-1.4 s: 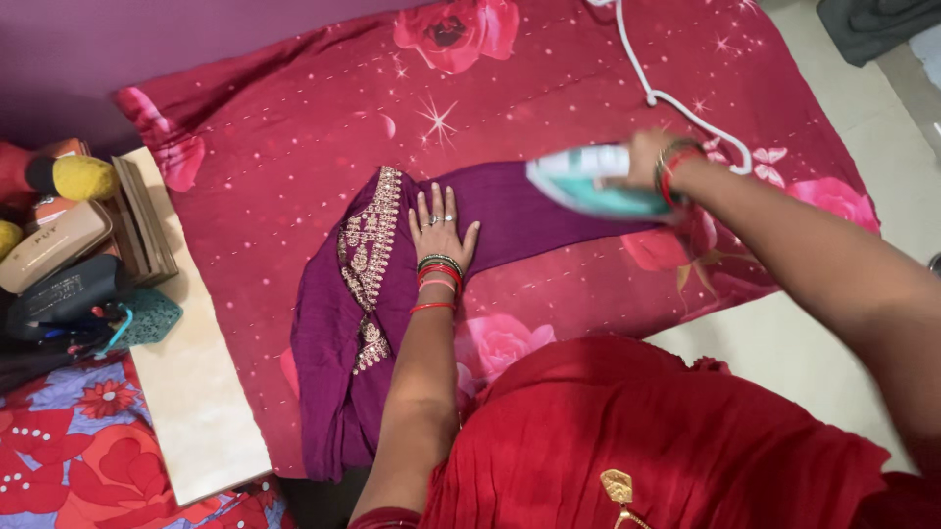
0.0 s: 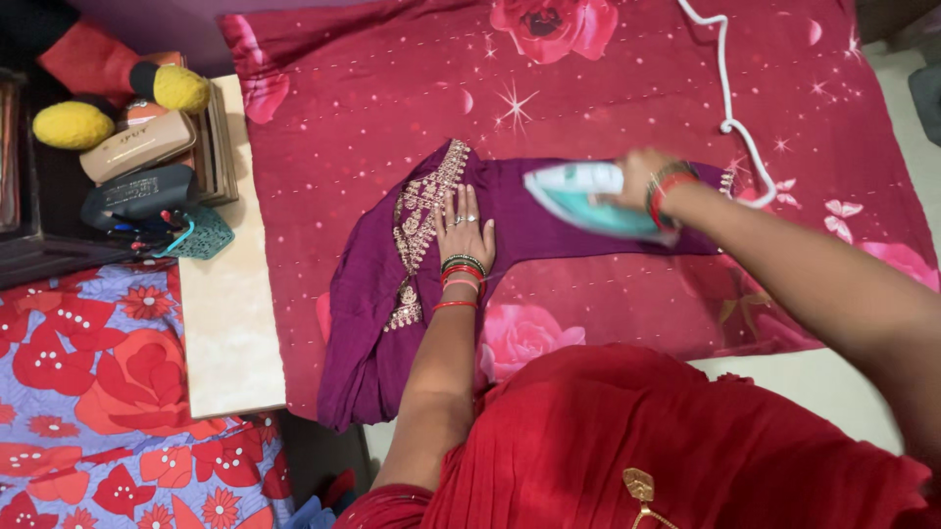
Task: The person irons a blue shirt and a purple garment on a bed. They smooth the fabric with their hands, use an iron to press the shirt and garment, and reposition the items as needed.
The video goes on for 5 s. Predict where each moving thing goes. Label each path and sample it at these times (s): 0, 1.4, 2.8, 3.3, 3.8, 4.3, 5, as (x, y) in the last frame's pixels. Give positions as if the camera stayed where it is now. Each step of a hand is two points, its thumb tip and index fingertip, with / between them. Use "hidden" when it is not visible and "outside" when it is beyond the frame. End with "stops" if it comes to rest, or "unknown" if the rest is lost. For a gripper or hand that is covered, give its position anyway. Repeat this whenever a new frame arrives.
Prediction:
white and teal steam iron: (603, 200) (558, 205) (610, 192) (709, 181) (742, 259) (762, 156) (810, 153)
left hand: (488, 221)/(466, 186) (472, 218)/(450, 186) (480, 215)/(462, 189) (594, 215)/(576, 168) (595, 217)/(577, 170) stops
right hand: (592, 208)/(620, 190) (554, 211)/(580, 191) (597, 193)/(623, 179) (698, 178)/(734, 167) (727, 258)/(759, 255) (754, 147)/(793, 153) (804, 135)/(850, 135)

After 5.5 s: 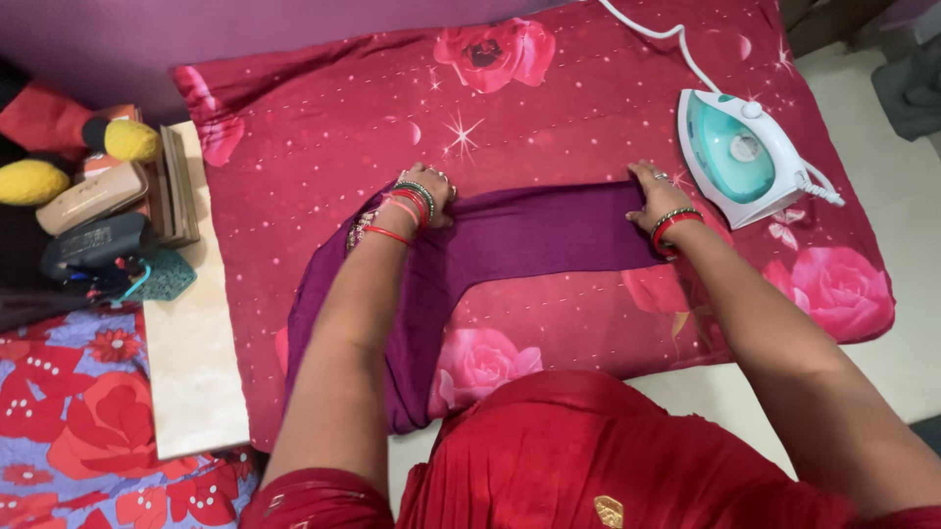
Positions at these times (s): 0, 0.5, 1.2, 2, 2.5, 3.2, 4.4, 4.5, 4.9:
white and teal steam iron: (738, 156) (738, 156) (738, 156) (738, 156) (738, 156) (738, 156) (577, 234) (514, 290) (477, 297)
purple garment with gold embroidery: (415, 287) (394, 305) (246, 167) (402, 249) (413, 253) (409, 269) (368, 293) (355, 296) (351, 293)
left hand: (450, 221)/(453, 196) (347, 264)/(346, 250) (146, 53)/(139, 54) (423, 300)/(425, 294) (459, 303)/(461, 295) (518, 302)/(491, 252) (408, 334)/(403, 342) (405, 342)/(402, 352) (404, 345)/(384, 316)
right hand: (630, 217)/(632, 169) (621, 236)/(625, 224) outside (703, 226)/(702, 214) (694, 217)/(711, 223) (623, 232)/(648, 188) (578, 225)/(612, 196) (510, 279)/(541, 245) (475, 284)/(504, 257)

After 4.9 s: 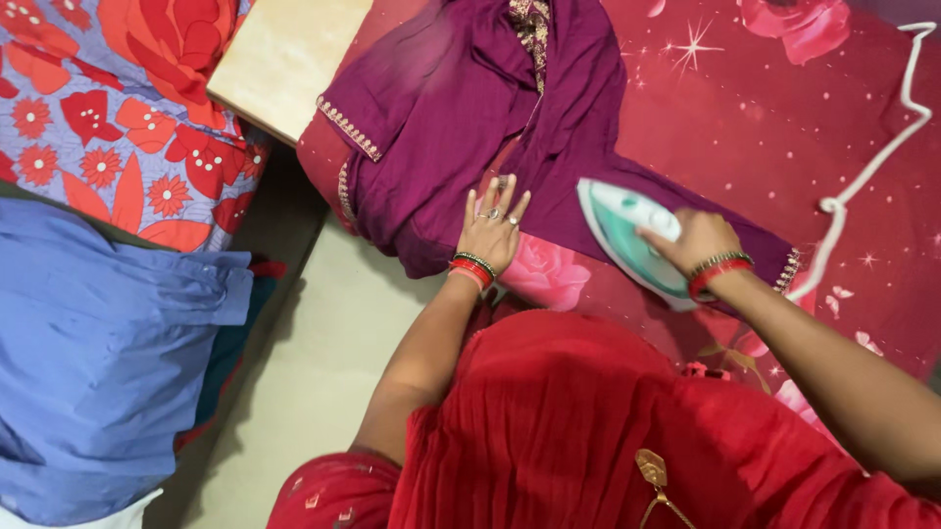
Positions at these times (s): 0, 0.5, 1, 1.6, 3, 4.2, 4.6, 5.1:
white and teal steam iron: (641, 238) (630, 257) (618, 248) (642, 266) (673, 225) (810, 267) (788, 327) (790, 231)
left hand: (516, 226)/(525, 187) (516, 226)/(509, 180) (499, 226)/(486, 171) (497, 228)/(485, 173) (531, 249)/(499, 185) (648, 234)/(658, 184) (647, 232)/(655, 183) (626, 236)/(635, 190)
right hand: (639, 226)/(673, 225) (635, 267)/(666, 251) (617, 258)/(647, 232) (644, 285)/(674, 255) (661, 227)/(699, 210) (803, 264)/(842, 273) (790, 340)/(819, 330) (774, 225)/(815, 234)

